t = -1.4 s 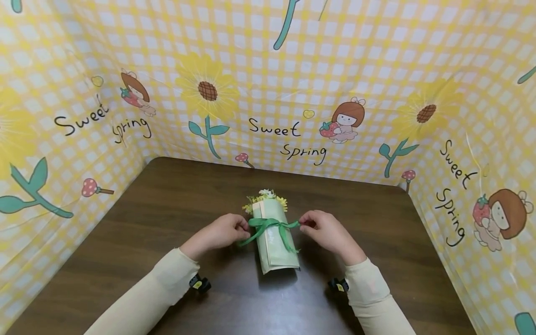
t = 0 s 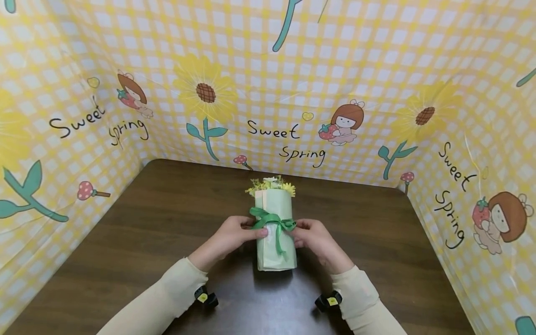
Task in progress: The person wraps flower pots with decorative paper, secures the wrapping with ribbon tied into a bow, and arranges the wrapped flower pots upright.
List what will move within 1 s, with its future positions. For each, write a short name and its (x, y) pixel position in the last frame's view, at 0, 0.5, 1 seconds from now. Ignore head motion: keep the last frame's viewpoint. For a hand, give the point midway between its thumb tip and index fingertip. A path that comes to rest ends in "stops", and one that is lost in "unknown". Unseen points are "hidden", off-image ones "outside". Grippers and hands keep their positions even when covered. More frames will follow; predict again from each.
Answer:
flower pot wrapped in pale green paper: (275, 227) (275, 216) (275, 210)
left hand: (255, 226) (256, 221) (253, 215)
right hand: (280, 229) (282, 214) (282, 212)

